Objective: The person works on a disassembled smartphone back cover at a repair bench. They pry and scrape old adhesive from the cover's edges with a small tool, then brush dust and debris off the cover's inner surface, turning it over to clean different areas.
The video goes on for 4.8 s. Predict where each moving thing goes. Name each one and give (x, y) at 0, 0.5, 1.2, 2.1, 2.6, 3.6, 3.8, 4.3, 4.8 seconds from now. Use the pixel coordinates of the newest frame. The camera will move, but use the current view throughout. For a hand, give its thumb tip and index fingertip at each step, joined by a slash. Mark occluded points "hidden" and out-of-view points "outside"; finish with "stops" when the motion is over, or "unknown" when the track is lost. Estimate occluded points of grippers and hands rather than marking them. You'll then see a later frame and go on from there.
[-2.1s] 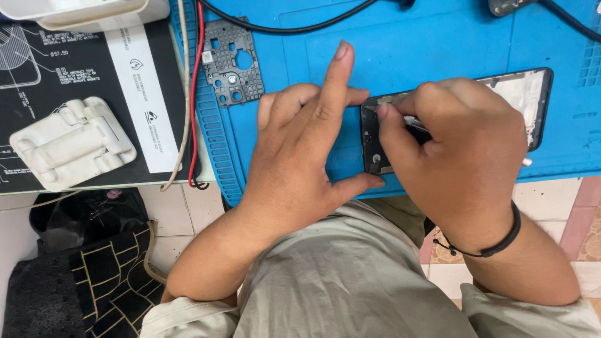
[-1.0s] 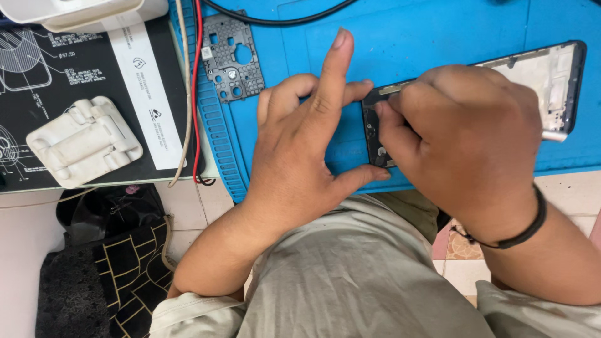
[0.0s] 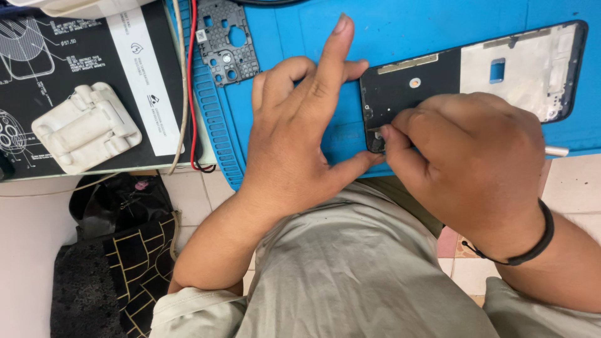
silver precision craft knife: (470, 142) (476, 141) (501, 107) (493, 125) (489, 126) (485, 128) (486, 124) (487, 128) (485, 130)
left hand: (372, 160)/(342, 26) (374, 160)/(381, 65) (375, 164)/(390, 86) (376, 163)/(390, 113) stops
right hand: (391, 131)/(411, 135) (390, 142)/(404, 139) (426, 125)/(439, 110) (423, 148)/(428, 136) (419, 148)/(426, 131) (415, 148)/(424, 132) (416, 145)/(423, 130) (420, 150)/(424, 131) (414, 149)/(423, 137)

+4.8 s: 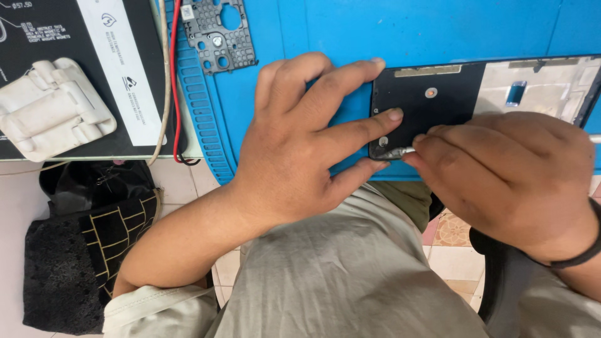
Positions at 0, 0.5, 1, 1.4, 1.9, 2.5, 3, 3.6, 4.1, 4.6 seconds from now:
right hand: (413, 157)/(424, 147) (412, 157)/(424, 147) (411, 154)/(426, 145) (414, 155)/(429, 144) (413, 150)/(426, 143) (420, 149)/(436, 149) (407, 147)/(424, 146) (406, 152)/(426, 148) (409, 153)/(425, 150) (416, 148)/(434, 150)

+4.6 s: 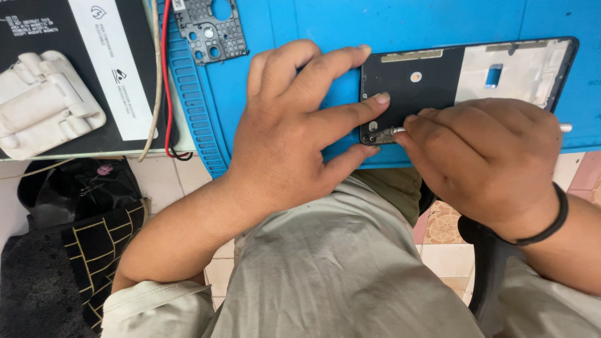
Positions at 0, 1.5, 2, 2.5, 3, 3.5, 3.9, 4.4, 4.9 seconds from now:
silver precision craft knife: (471, 131) (463, 128) (459, 128) (461, 190) (469, 120) (482, 121) (475, 126) stops
left hand: (363, 154)/(379, 105) (365, 161)/(374, 129) (365, 152)/(355, 145) (376, 197)/(371, 184) (371, 191)/(370, 144) (371, 150)/(365, 134) (373, 151)/(365, 129) (369, 149)/(357, 131) (371, 147)/(357, 118)
right hand: (404, 131)/(421, 131) (395, 130)/(411, 126) (404, 135)/(422, 126) (399, 195)/(409, 181) (421, 115)/(438, 110) (418, 131)/(429, 127) (404, 129)/(421, 129) stops

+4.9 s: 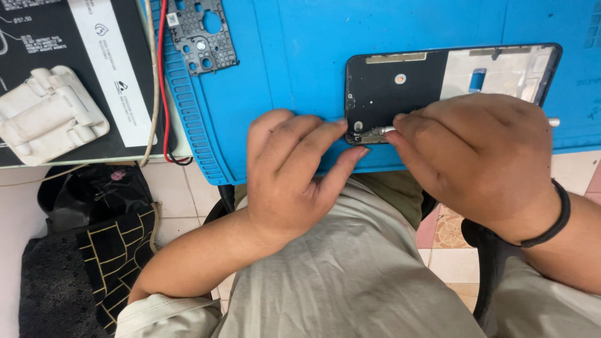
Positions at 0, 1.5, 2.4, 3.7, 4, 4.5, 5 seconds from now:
black and silver smartphone frame: (448, 93) (449, 93) (464, 89) (380, 113) (372, 109) (375, 108) (379, 108)
silver precision craft knife: (458, 127) (479, 168) (537, 91) (429, 86) (418, 82) (427, 73) (435, 91)
left hand: (360, 150)/(343, 122) (357, 180)/(347, 149) (343, 240)/(301, 237) (355, 105)/(277, 7) (347, 112)/(271, 9) (351, 109)/(283, 27) (376, 165)/(318, 55)
right hand: (394, 135)/(408, 130) (434, 189)/(443, 161) (441, 147)/(480, 37) (383, 85)/(389, 75) (344, 69)/(366, 73) (343, 84)/(374, 85) (349, 99)/(374, 98)

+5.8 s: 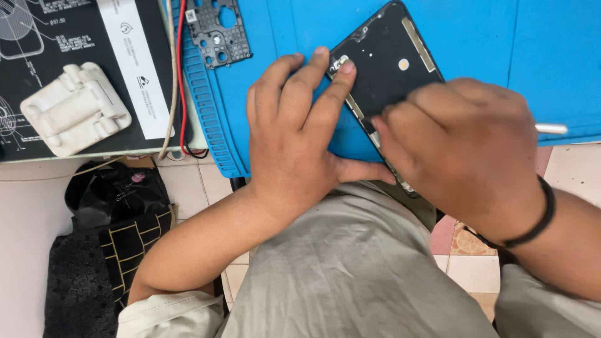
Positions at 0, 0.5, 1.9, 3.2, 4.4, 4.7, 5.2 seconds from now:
black and silver smartphone frame: (398, 99) (404, 109) (413, 105) (344, 112) (327, 100) stops
silver precision craft knife: (467, 123) (497, 174) (474, 116) (444, 78) outside outside (425, 1)
left hand: (390, 173)/(348, 67) (383, 185)/(346, 71) (309, 137)/(303, 123) (360, 231)/(322, 24) (357, 211)/(316, 32) (357, 209)/(312, 26) (358, 207)/(312, 29)
right hand: (381, 130)/(407, 134) (410, 168)/(427, 175) (414, 165)/(449, 80) (370, 88)/(334, 102) (348, 9)/(371, 2) (348, 17)/(374, 10) (347, 15)/(380, 18)

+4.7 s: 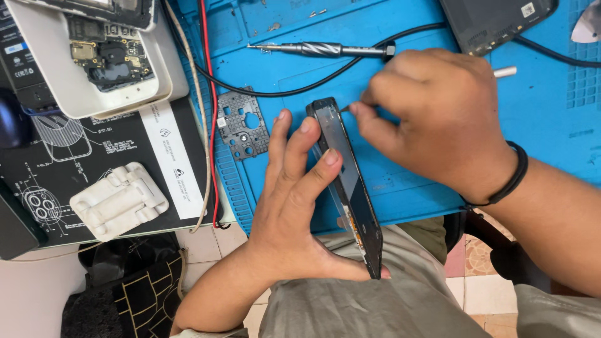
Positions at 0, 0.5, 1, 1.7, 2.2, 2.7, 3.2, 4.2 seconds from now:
silver precision craft knife: (427, 91) (424, 100) (428, 113) (442, 146) (444, 159) (447, 164) (442, 159) (460, 207)
left hand: (385, 277)/(340, 148) (385, 275)/(340, 149) (384, 274)/(336, 156) (384, 274)/(342, 156) (387, 272)/(345, 157) (388, 272)/(344, 155) (387, 272)/(345, 153) (390, 250)/(335, 157)
right hand: (358, 110)/(381, 107) (357, 109)/(387, 113) (365, 120)/(390, 123) (363, 149)/(389, 154) (372, 160)/(401, 169) (376, 169)/(400, 176) (371, 152)/(402, 162) (386, 201)/(408, 208)

